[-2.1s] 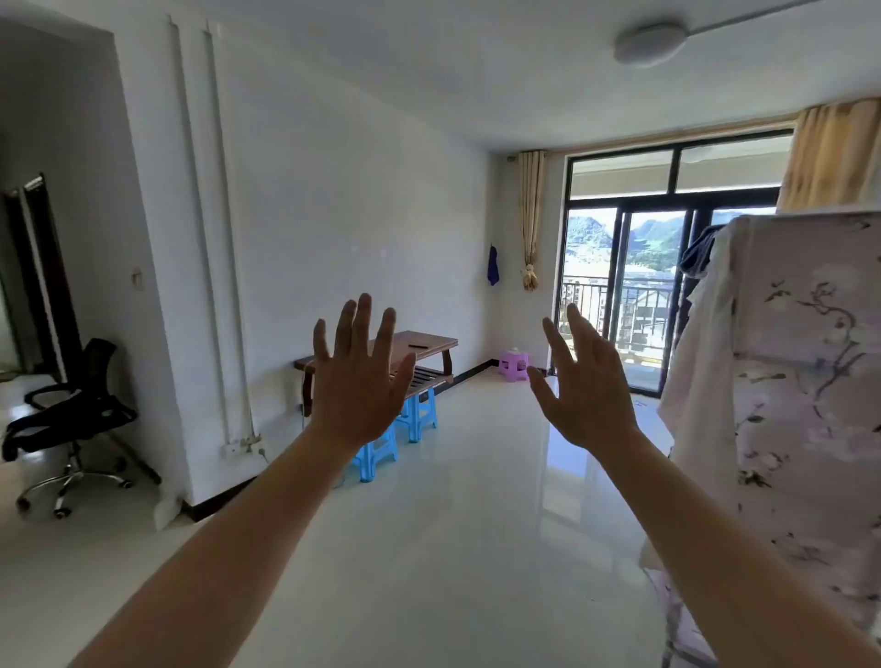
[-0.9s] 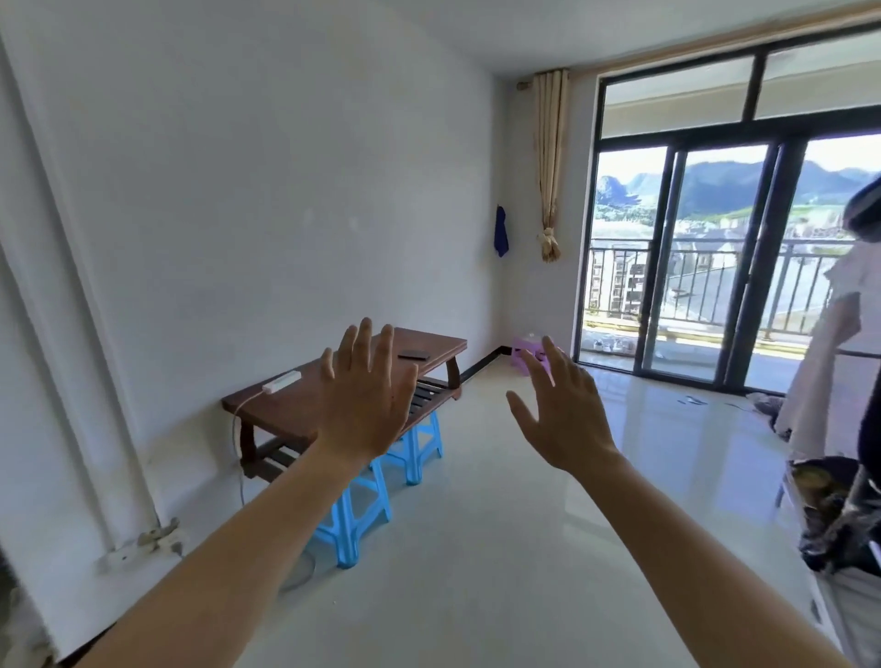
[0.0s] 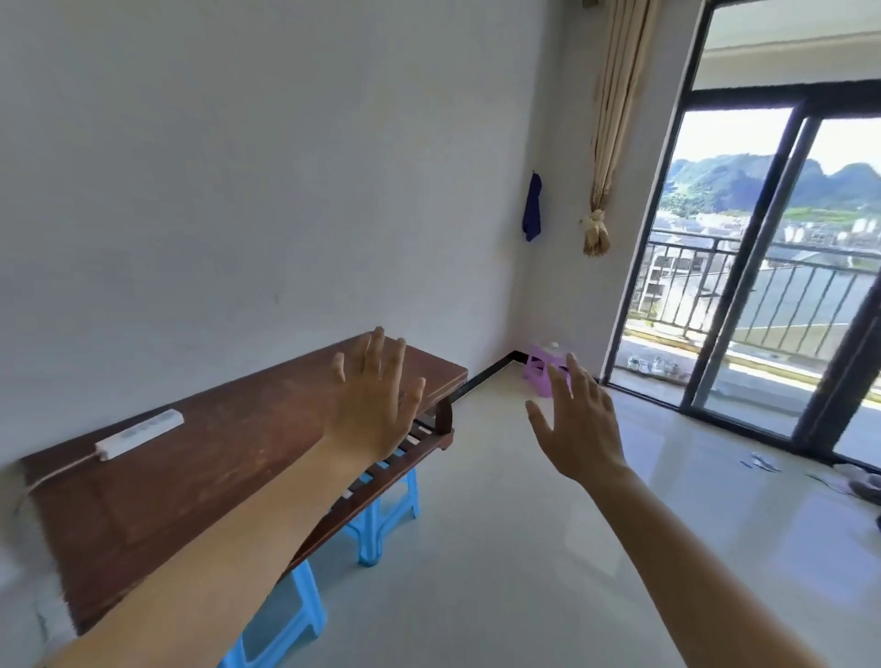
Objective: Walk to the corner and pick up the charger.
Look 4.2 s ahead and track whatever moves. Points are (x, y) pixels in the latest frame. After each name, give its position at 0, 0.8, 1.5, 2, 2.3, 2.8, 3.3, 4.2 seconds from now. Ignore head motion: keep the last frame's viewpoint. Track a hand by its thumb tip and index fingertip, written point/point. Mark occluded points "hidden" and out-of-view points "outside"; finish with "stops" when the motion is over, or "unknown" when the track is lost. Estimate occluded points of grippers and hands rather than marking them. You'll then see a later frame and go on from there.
white charger with cable: hidden (552, 345) (552, 345) (552, 345) (552, 345) (552, 345) (552, 345) (544, 316)
left hand: (417, 377)/(397, 341) (511, 296)/(500, 288) (542, 269)/(537, 265) (558, 264)/(553, 261) (552, 269)/(547, 267) (550, 295)/(545, 296) (549, 343)/(543, 344) (541, 313)/(542, 316)
right hand: (531, 404)/(552, 367) (561, 306)/(573, 296) (579, 284)/(587, 276) (587, 272)/(592, 266) (575, 275)/(579, 269) (567, 300)/(569, 298) (558, 347)/(560, 347) (551, 319)/(554, 321)

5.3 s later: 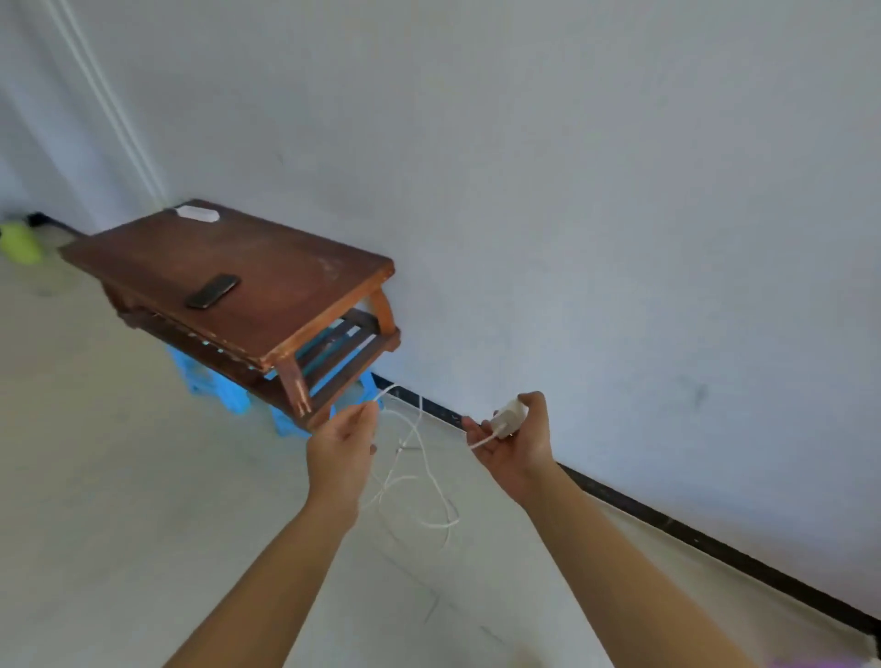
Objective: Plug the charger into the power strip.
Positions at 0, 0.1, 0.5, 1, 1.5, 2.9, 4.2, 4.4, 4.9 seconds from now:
white charger with cable: (509, 417) (453, 411) (272, 350) (99, 237) (12, 147) (168, 174) (201, 212) stops
left hand: (372, 404)/(379, 409) (285, 413)/(293, 415) (104, 391)/(118, 386) outside outside (128, 204)/(125, 210) (176, 229)/(188, 209) stops
right hand: (512, 395)/(496, 415) (455, 390)/(444, 411) (259, 354)/(264, 363) (96, 249)/(113, 254) (32, 155)/(53, 156) (156, 171)/(169, 168) (198, 204)/(208, 206) stops

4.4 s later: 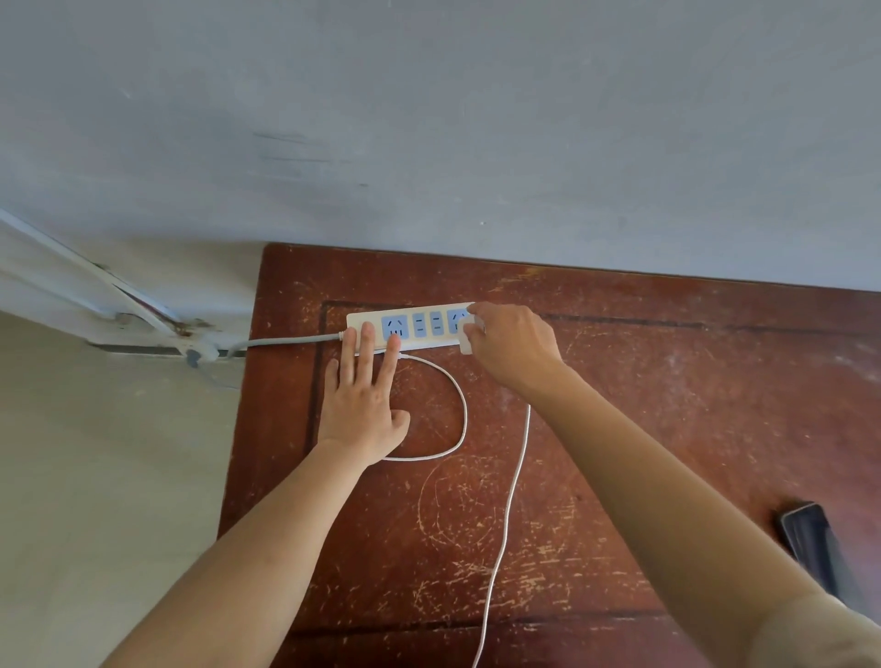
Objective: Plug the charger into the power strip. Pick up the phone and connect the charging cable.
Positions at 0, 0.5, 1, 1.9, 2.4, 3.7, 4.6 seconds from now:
white charger with cable: (469, 335) (457, 329) (457, 323) (467, 342) (490, 410) (741, 460) outside
black smartphone: (818, 554) (818, 554) (818, 554) (818, 554) (818, 554) (813, 562) outside
left hand: (404, 404)/(390, 333) (391, 405)/(376, 335) (390, 404)/(379, 332) (318, 536)/(317, 540) (371, 579)/(371, 579) (763, 575)/(764, 562) outside
right hand: (477, 315)/(475, 309) (462, 316)/(461, 310) (459, 317)/(459, 310) (438, 517)/(454, 455) (562, 570)/(585, 595) (823, 640)/(871, 632) outside

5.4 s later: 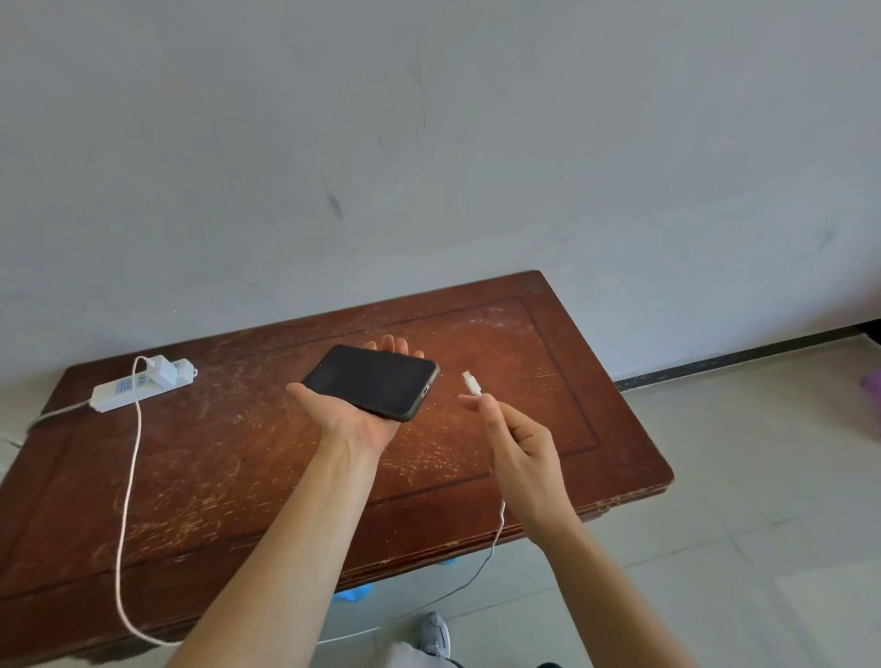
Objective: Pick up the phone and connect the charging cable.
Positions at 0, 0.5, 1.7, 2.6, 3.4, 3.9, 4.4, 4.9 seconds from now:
black smartphone: (370, 381) (367, 375) (373, 364) (392, 371) (401, 382) (396, 396) (378, 430) (396, 404)
left hand: (296, 374)/(377, 339) (292, 368)/(374, 330) (289, 338)/(389, 318) (314, 321)/(413, 324) (328, 327)/(422, 338) (323, 347)/(408, 356) (360, 451)/(376, 429) (376, 402)/(389, 409)
right hand: (491, 398)/(461, 402) (453, 409)/(441, 406) (448, 411)/(440, 428) (475, 388)/(454, 388) (472, 410)/(450, 409) (459, 422)/(434, 416) (420, 449)/(409, 447) (428, 431)/(426, 429)

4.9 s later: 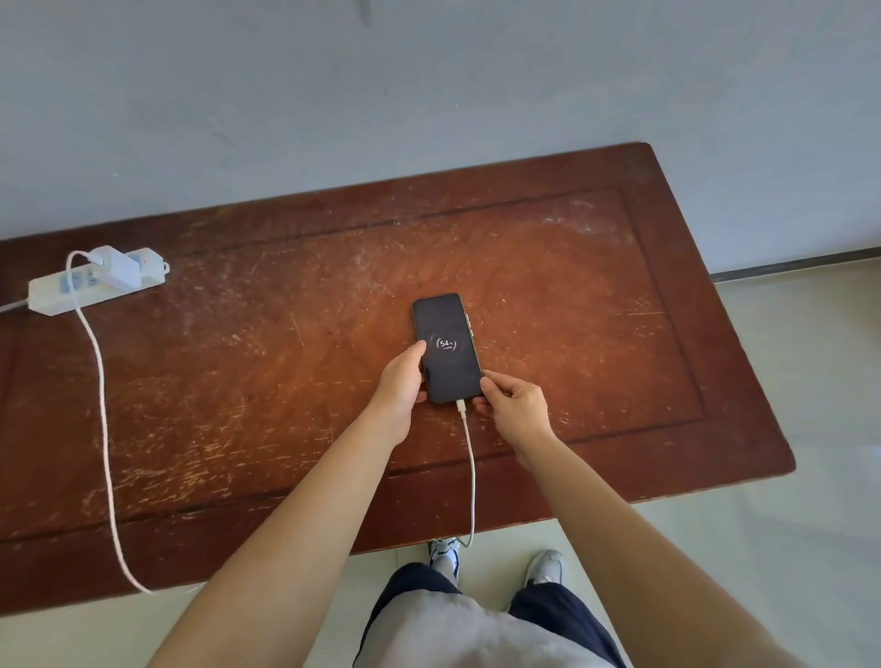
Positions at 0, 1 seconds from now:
left hand: (423, 344)/(435, 348) (437, 419)/(420, 401)
right hand: (487, 382)/(482, 374) (529, 321)/(521, 303)

